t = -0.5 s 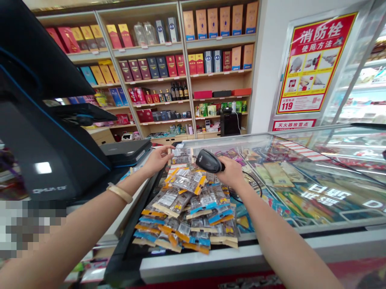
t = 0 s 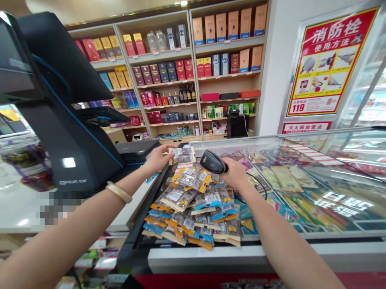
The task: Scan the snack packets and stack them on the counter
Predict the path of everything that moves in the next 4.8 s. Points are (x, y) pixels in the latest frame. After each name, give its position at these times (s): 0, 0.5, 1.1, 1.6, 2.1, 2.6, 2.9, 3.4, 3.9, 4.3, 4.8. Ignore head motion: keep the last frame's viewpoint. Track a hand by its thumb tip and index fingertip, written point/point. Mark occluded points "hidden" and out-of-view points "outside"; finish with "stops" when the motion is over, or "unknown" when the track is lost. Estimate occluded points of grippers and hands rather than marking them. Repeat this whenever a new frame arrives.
clear snack packet with beige edges: (183, 154) (165, 168) (146, 182) (144, 187) (146, 183) (142, 189) (138, 194) (138, 194) hidden hidden hidden
clear snack packet with orange edges: (193, 177) (193, 177) (193, 177) (193, 177) (193, 177) (194, 177) (178, 165) (170, 163) (139, 197) (130, 200) (137, 198)

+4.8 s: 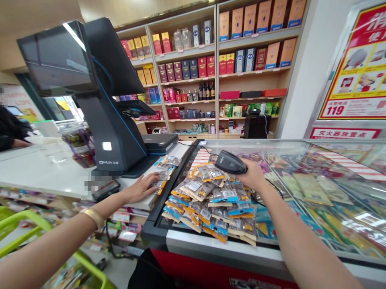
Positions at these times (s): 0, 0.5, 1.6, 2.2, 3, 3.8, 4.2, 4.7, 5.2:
clear snack packet with orange edges: (208, 173) (208, 173) (191, 149) (171, 155) (159, 174) hidden hidden hidden hidden
clear snack packet with beige edges: hidden hidden (207, 172) (207, 172) (207, 172) (202, 163) (198, 159) (160, 168) (162, 169)
left hand: (157, 186)/(160, 182) (204, 169)/(206, 159) (191, 147)/(183, 146) (168, 152)/(160, 149) (164, 168)/(160, 163) (200, 159)/(195, 158) (194, 154)/(190, 154) (158, 165)/(155, 164) (158, 165)/(156, 163)

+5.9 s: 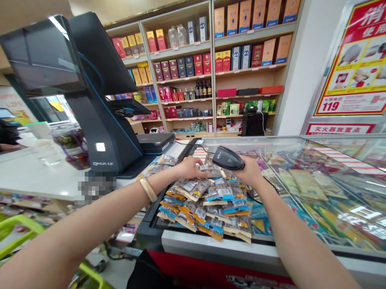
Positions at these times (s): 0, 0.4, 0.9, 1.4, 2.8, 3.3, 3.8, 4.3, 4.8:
black barcode scanner: (228, 159) (230, 158) (229, 159) (227, 162) (227, 161) (221, 166) (222, 164) stops
clear snack packet with beige edges: (209, 170) (199, 155) (186, 154) (146, 191) (139, 193) (139, 193) (139, 193) (139, 193) hidden
clear snack packet with beige edges: (192, 188) (192, 188) (192, 188) (192, 188) (197, 177) (187, 167) (158, 172) (148, 182) hidden
left hand: (209, 177)/(202, 167) (200, 155)/(194, 151) (184, 154)/(180, 150) (145, 188)/(142, 182) (196, 181)/(192, 179) (187, 167)/(184, 169) (155, 169)/(152, 167) (139, 177)/(137, 172) (194, 192)/(186, 181)
right hand: (231, 168)/(228, 161) (231, 167)/(228, 159) (231, 168)/(228, 161) (230, 171)/(227, 164) (229, 170)/(227, 164) (225, 174)/(220, 170) (226, 173)/(222, 167) (226, 174)/(224, 167) (226, 173)/(223, 164)

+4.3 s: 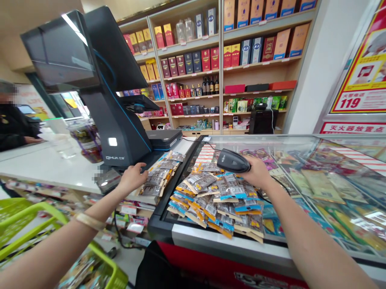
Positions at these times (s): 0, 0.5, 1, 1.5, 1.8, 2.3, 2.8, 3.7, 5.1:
clear snack packet with beige edges: (201, 181) (203, 180) (202, 180) (184, 164) (191, 165) (165, 164) (164, 166) hidden hidden
clear snack packet with beige edges: hidden hidden hidden hidden hidden (208, 167) (208, 167) (206, 160) (171, 167)
left hand: (148, 172)/(146, 167) (203, 188)/(195, 177) (198, 189)/(195, 173) (178, 174)/(184, 154) (186, 173)/(193, 154) (160, 168)/(162, 158) (165, 164)/(165, 158) (201, 168)/(205, 150) (183, 166)/(179, 162)

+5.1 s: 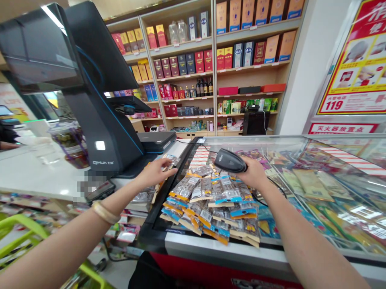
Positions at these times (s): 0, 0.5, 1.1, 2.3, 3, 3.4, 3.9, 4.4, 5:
clear snack packet with orange edges: (185, 186) (185, 185) (184, 161) (153, 170) hidden hidden hidden hidden hidden
clear snack packet with beige edges: hidden hidden hidden (201, 172) (201, 172) (203, 170) (198, 161) (196, 161) (169, 148)
left hand: (176, 170)/(173, 165) (188, 186)/(183, 182) (190, 164)/(183, 161) (151, 160)/(149, 162) (160, 183)/(159, 169) (203, 175)/(202, 168) (198, 167)/(196, 158) (198, 165)/(196, 160) (170, 148)/(171, 148)

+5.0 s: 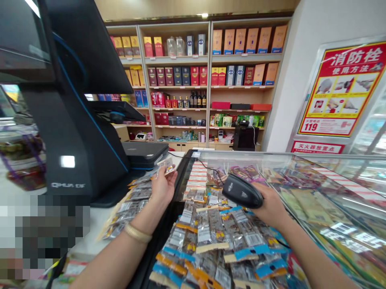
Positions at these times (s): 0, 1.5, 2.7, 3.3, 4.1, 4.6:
clear snack packet with beige edges: (196, 196) (197, 177) (141, 181) stops
clear snack packet with orange edges: hidden hidden (216, 200) (216, 200) (201, 176) (202, 181)
left hand: (166, 167)/(167, 166) (198, 184)/(197, 183) (190, 175)/(191, 173) (210, 204)/(213, 195) (195, 176)/(193, 168) (197, 178)/(193, 175)

